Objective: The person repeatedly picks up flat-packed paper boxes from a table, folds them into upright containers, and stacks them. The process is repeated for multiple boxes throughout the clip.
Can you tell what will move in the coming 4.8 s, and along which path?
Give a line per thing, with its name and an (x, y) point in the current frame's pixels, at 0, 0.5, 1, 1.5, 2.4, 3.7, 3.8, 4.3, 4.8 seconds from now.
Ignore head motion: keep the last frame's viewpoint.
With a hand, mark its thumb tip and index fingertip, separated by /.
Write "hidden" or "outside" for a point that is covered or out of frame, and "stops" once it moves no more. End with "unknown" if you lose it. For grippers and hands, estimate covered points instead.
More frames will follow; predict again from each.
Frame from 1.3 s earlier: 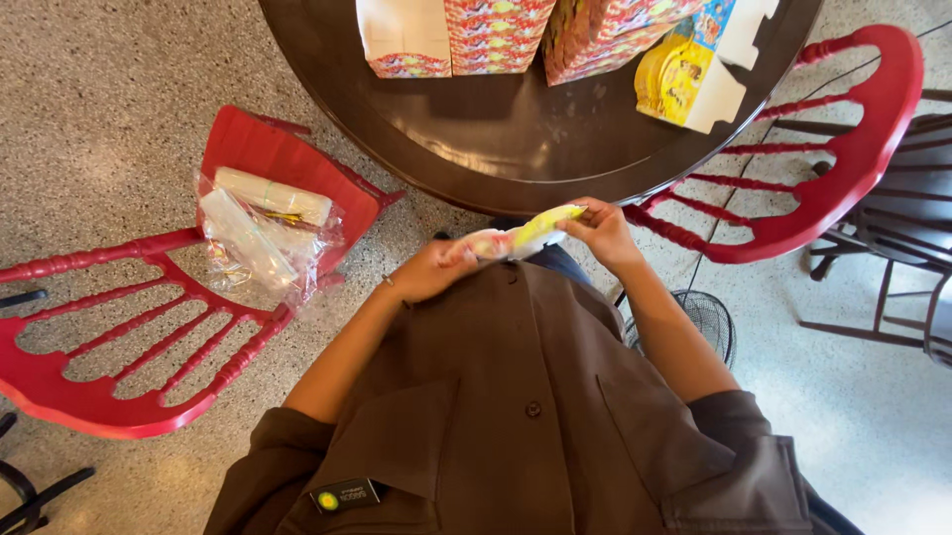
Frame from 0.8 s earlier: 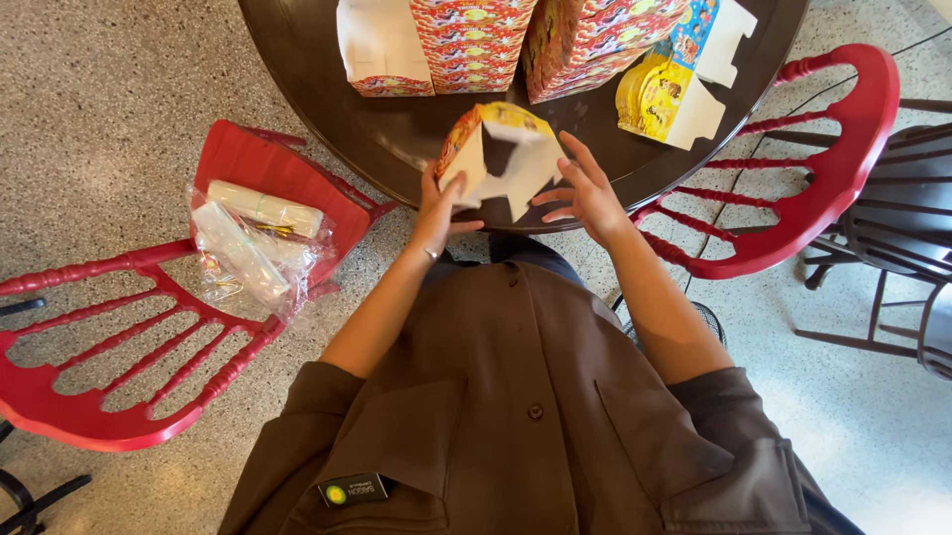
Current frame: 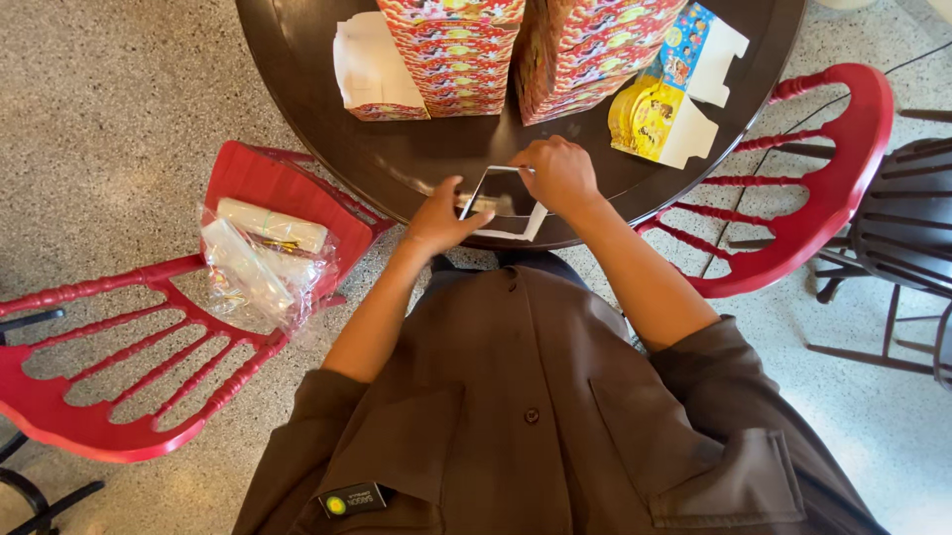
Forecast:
yellow and white paper box: (506, 202) (491, 206) (502, 204) (498, 209) (488, 194) (491, 189) (489, 188) (491, 187) (491, 197)
left hand: (482, 215)/(452, 177) (466, 215)/(462, 177) (486, 228)/(479, 197) (477, 183)/(474, 177) (487, 207)/(460, 188) (472, 194)/(445, 166) (473, 193)/(447, 163) (482, 192)/(442, 160) (461, 214)/(439, 165)
right hand: (521, 171)/(515, 166) (520, 202)/(510, 174) (530, 193)/(529, 192) (513, 173)/(514, 170) (524, 212)/(531, 201) (511, 191)/(533, 208) (512, 192)/(532, 212) (519, 192)/(534, 210) (533, 219)/(539, 200)

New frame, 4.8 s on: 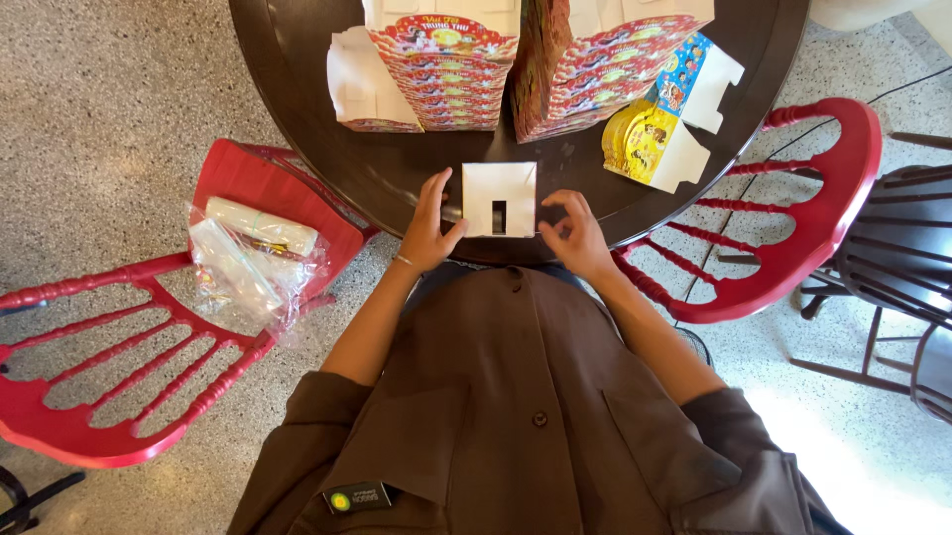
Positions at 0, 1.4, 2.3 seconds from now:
yellow and white paper box: (498, 199) (500, 201) (523, 233)
left hand: (467, 216)/(446, 165) (504, 225)/(448, 181) (491, 203)/(491, 187)
right hand: (540, 223)/(546, 205) (526, 211)/(525, 203) (549, 219)/(559, 183)

